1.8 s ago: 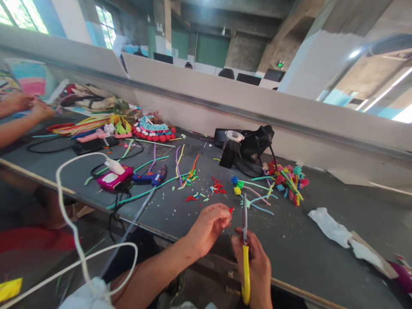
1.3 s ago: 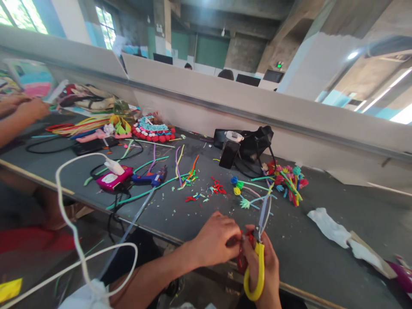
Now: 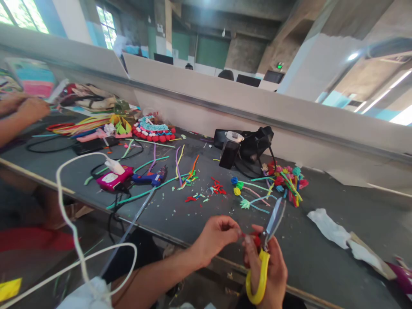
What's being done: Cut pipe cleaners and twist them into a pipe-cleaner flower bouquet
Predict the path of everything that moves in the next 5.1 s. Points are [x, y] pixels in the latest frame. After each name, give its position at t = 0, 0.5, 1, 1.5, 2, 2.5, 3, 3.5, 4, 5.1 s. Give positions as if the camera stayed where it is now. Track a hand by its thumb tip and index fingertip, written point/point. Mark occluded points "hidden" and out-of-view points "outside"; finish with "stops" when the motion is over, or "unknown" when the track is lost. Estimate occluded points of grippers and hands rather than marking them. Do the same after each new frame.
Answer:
scissors with yellow and red handles: [265, 249] [247, 248] [233, 247] [235, 248] [240, 249] [258, 246] [255, 248] [254, 248] [249, 258] [239, 257]
short red pipe cleaner piece: [243, 235] [240, 230] [225, 204] [228, 206] [230, 210] [194, 199] [191, 199] [191, 199] [191, 199] hidden
short red pipe cleaner piece: hidden hidden hidden hidden hidden [210, 227] [210, 227] [211, 227] [234, 211] [232, 213]
left hand: [242, 233]/[240, 236] [238, 231]/[237, 232] [226, 208]/[224, 210] [229, 210]/[228, 212] [231, 214]/[229, 216] [189, 200]/[191, 202] [188, 196]/[190, 196] [208, 226]/[207, 228] [234, 215]/[232, 218] [234, 220]/[230, 219]

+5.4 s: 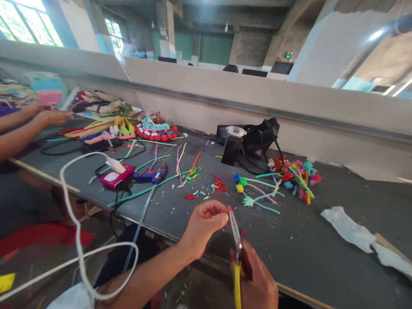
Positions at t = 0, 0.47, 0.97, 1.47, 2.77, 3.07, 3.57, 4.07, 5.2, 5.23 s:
scissors with yellow and red handles: [239, 257] [241, 257] [261, 258] hidden [238, 259] [239, 258] [265, 256] [268, 255] [236, 259] [236, 259]
short red pipe cleaner piece: [229, 209] [232, 210] [239, 253] [245, 250] [231, 211] [231, 213] [240, 252] [247, 250] [228, 212] [228, 212]
left hand: [231, 217]/[229, 217] [233, 218]/[229, 220] [238, 267]/[236, 263] [241, 258]/[241, 261] [232, 219]/[229, 220] [232, 222]/[230, 222] [238, 260]/[237, 261] [244, 263]/[240, 262] [229, 217]/[229, 221] [229, 217]/[229, 221]
right hand: [235, 253]/[237, 240] [235, 253]/[238, 243] [243, 249]/[246, 239] unknown

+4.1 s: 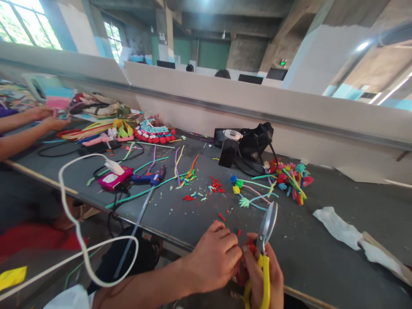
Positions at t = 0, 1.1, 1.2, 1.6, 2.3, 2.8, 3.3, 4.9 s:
scissors with yellow and red handles: [263, 252] [233, 258] [233, 258] [232, 258] [260, 256] [261, 254] [233, 259] hidden
short red pipe cleaner piece: [243, 249] [224, 211] [224, 211] [224, 213] [236, 251] [242, 248] [223, 215] [188, 200]
left hand: [240, 261]/[236, 260] [226, 216]/[225, 219] [226, 216]/[226, 220] [227, 218]/[226, 222] [237, 253]/[234, 255] [240, 262]/[242, 264] [223, 217]/[222, 218] [220, 222]/[218, 224]
right hand: [244, 243]/[249, 236] [229, 253]/[233, 242] [229, 253]/[233, 242] [229, 255]/[232, 243] [243, 246]/[246, 237] [244, 244]/[247, 237] [227, 253]/[232, 243] unknown

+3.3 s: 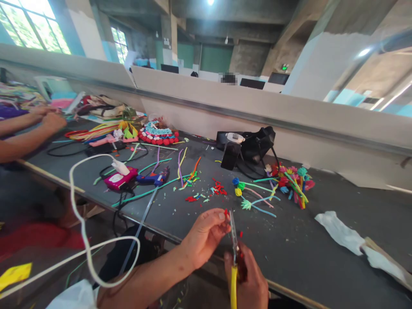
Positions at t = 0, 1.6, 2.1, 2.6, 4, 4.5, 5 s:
scissors with yellow and red handles: [235, 260] hidden [259, 256] [272, 262] [241, 257] [249, 259] [258, 260]
short red pipe cleaner piece: [227, 215] [192, 200] [192, 200] [192, 200] hidden hidden hidden
short red pipe cleaner piece: hidden [223, 225] [240, 247] [238, 232] [232, 216] [238, 254] [237, 231]
left hand: [226, 217]/[226, 218] [222, 223]/[220, 225] [239, 254]/[238, 253] [236, 239]/[236, 239] [234, 226]/[231, 227] [236, 263]/[237, 262] [234, 237]/[234, 239]

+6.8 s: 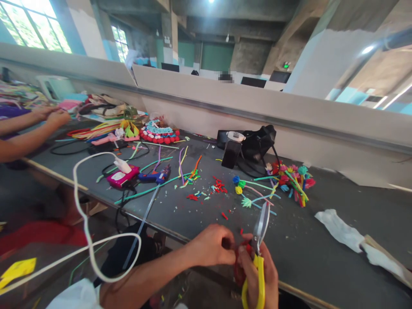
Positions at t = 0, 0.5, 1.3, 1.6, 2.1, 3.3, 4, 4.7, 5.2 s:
scissors with yellow and red handles: [257, 252] [261, 250] [235, 256] [235, 256] [239, 255] [253, 257] [234, 256] [235, 257] [246, 253]
short red pipe cleaner piece: [236, 251] [241, 246] [228, 210] [229, 210] [227, 213] [231, 220] [229, 211] [228, 214] [195, 197]
left hand: [235, 258]/[234, 257] [240, 254]/[237, 254] [229, 218]/[230, 217] [230, 218]/[229, 218] [228, 218]/[227, 218] [230, 226]/[230, 228] [229, 217]/[228, 219] [228, 218]/[228, 220] [195, 201]/[196, 203]
right hand: [241, 244]/[245, 237] [247, 243]/[247, 236] [228, 251]/[233, 241] [229, 251]/[233, 242] [230, 249]/[232, 245] [239, 247]/[243, 240] [227, 250]/[232, 242] [227, 251]/[229, 246] unknown

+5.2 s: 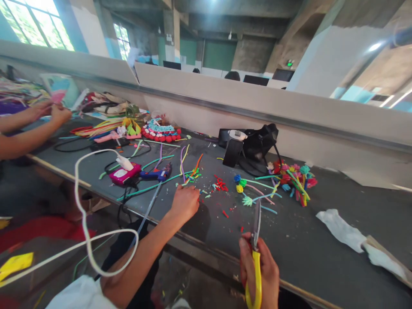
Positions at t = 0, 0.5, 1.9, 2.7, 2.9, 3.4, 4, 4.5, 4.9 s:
scissors with yellow and red handles: [246, 250] [257, 247] [263, 247] [268, 252] [268, 254] [269, 253] [266, 253] [237, 251] [238, 252]
short red pipe cleaner piece: [225, 214] [227, 213] [242, 242] [243, 230] [242, 230] [245, 240] [242, 221] [234, 206] [235, 207]
left hand: [196, 199]/[197, 201] [225, 214]/[224, 216] [240, 246]/[240, 250] [245, 243]/[243, 246] [244, 244]/[242, 246] [244, 245]/[248, 240] [242, 227]/[239, 229] [235, 212]/[230, 214] [236, 213]/[233, 214]

